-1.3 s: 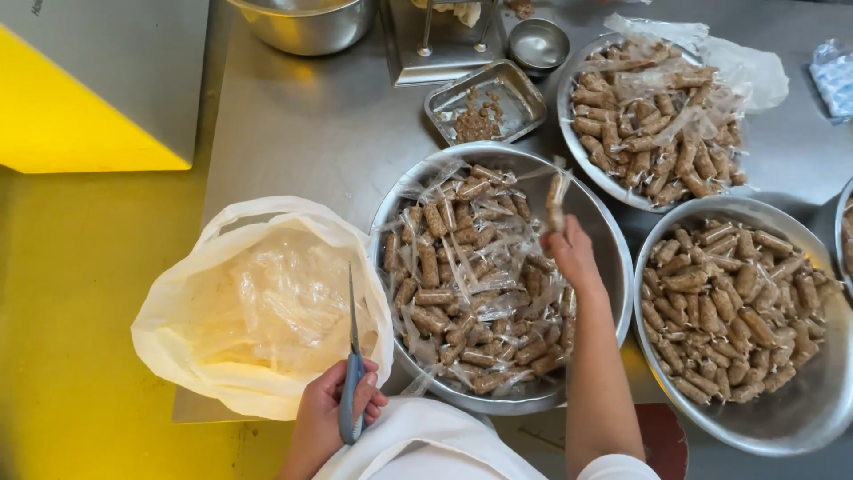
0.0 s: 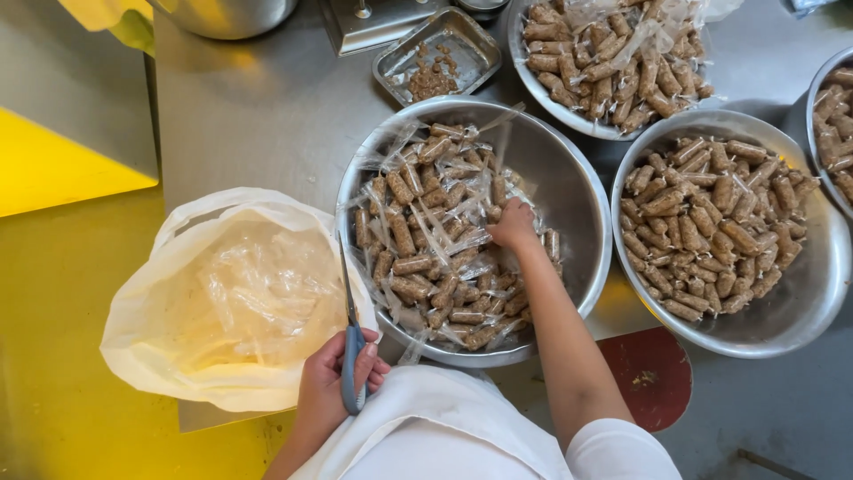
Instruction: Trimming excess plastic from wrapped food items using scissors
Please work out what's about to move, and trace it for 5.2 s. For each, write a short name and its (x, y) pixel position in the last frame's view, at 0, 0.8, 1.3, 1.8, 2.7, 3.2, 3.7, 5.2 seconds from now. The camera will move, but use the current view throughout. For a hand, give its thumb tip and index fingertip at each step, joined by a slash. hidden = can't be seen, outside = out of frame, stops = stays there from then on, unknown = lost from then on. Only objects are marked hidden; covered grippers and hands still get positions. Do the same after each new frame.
scissors with blue-grey handles: (353, 328) (354, 334) (353, 340) (344, 349) (349, 344) (259, 374) (263, 393) (219, 417)
bunch of plastic-wrapped sausages: (498, 196) (528, 196) hidden hidden (445, 156) (407, 162) (312, 303) (304, 293)
left hand: (374, 346)/(379, 342) (374, 355)/(378, 350) (371, 353)/(371, 354) (363, 366)/(362, 357) (366, 366)/(368, 357) (279, 411)/(281, 390) (265, 442)/(259, 433) (223, 467)/(239, 463)
right hand: (489, 230)/(507, 209) (518, 206)/(523, 196) (492, 182)/(507, 175) unknown

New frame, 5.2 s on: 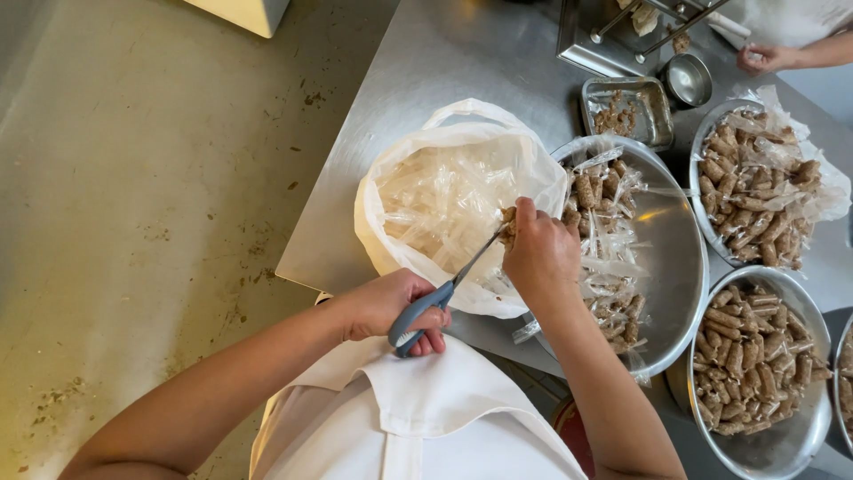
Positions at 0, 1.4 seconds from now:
scissors with blue-grey handles: (453, 283) (503, 311)
bunch of plastic-wrapped sausages: (510, 227) (602, 203)
left hand: (446, 323)/(444, 327) (499, 349)/(496, 366)
right hand: (518, 242)/(522, 213) (611, 193)/(611, 176)

